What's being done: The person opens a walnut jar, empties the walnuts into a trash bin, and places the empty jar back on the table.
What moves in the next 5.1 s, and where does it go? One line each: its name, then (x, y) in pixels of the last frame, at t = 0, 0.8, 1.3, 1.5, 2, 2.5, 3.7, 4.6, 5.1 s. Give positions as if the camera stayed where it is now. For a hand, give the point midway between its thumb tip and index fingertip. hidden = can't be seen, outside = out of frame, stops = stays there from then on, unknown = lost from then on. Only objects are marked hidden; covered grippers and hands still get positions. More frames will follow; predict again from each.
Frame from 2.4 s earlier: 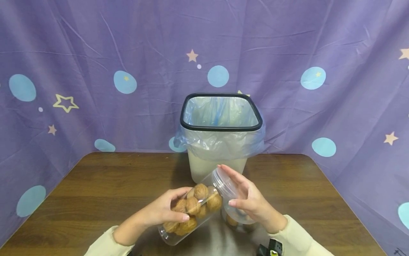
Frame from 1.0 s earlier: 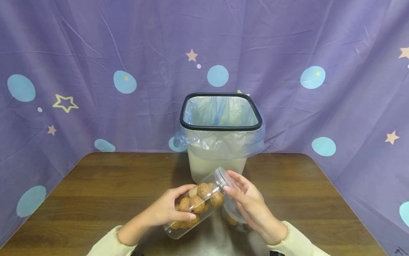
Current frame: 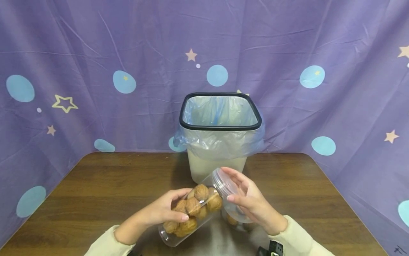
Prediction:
tall clear plastic jar of walnuts: (193, 208) (191, 204) (192, 203) (192, 203) (193, 204) (194, 205) (190, 206) (183, 201) (181, 195)
small round clear jar lid: (226, 182) (223, 177) (223, 177) (223, 177) (225, 178) (225, 179) (234, 180) (235, 189) (228, 198)
left hand: (190, 208) (189, 202) (189, 202) (189, 202) (190, 203) (191, 205) (186, 204) (176, 197) (174, 192)
right hand: (219, 182) (222, 180) (223, 183) (224, 183) (222, 181) (218, 180) (228, 179) (228, 188) (221, 196)

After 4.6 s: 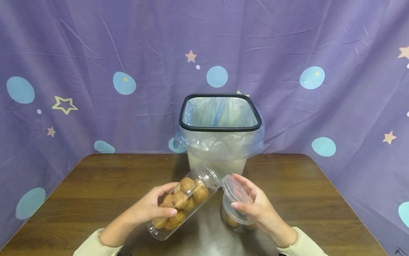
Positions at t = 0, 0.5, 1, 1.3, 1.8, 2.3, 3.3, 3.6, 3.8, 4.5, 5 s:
tall clear plastic jar of walnuts: (183, 203) (181, 197) (178, 195) (177, 191) (174, 186) (170, 177) (158, 154) (158, 147) (158, 140) (162, 127) (164, 118)
small round clear jar lid: (235, 191) (228, 199) (219, 209) (210, 223) (204, 229) (199, 235) (196, 228) (195, 227) (194, 228) (192, 229) (192, 231)
left hand: (176, 199) (174, 194) (172, 191) (171, 189) (168, 185) (164, 176) (151, 154) (151, 147) (151, 141) (156, 127) (158, 118)
right hand: (228, 189) (221, 198) (211, 207) (204, 222) (198, 227) (194, 232) (190, 223) (189, 223) (187, 224) (185, 226) (187, 219)

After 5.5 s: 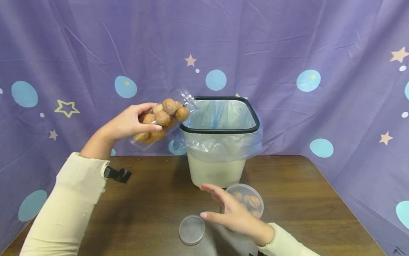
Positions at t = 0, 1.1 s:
tall clear plastic jar of walnuts: (164, 119) (162, 109)
left hand: (158, 119) (159, 108)
right hand: (198, 199) (246, 114)

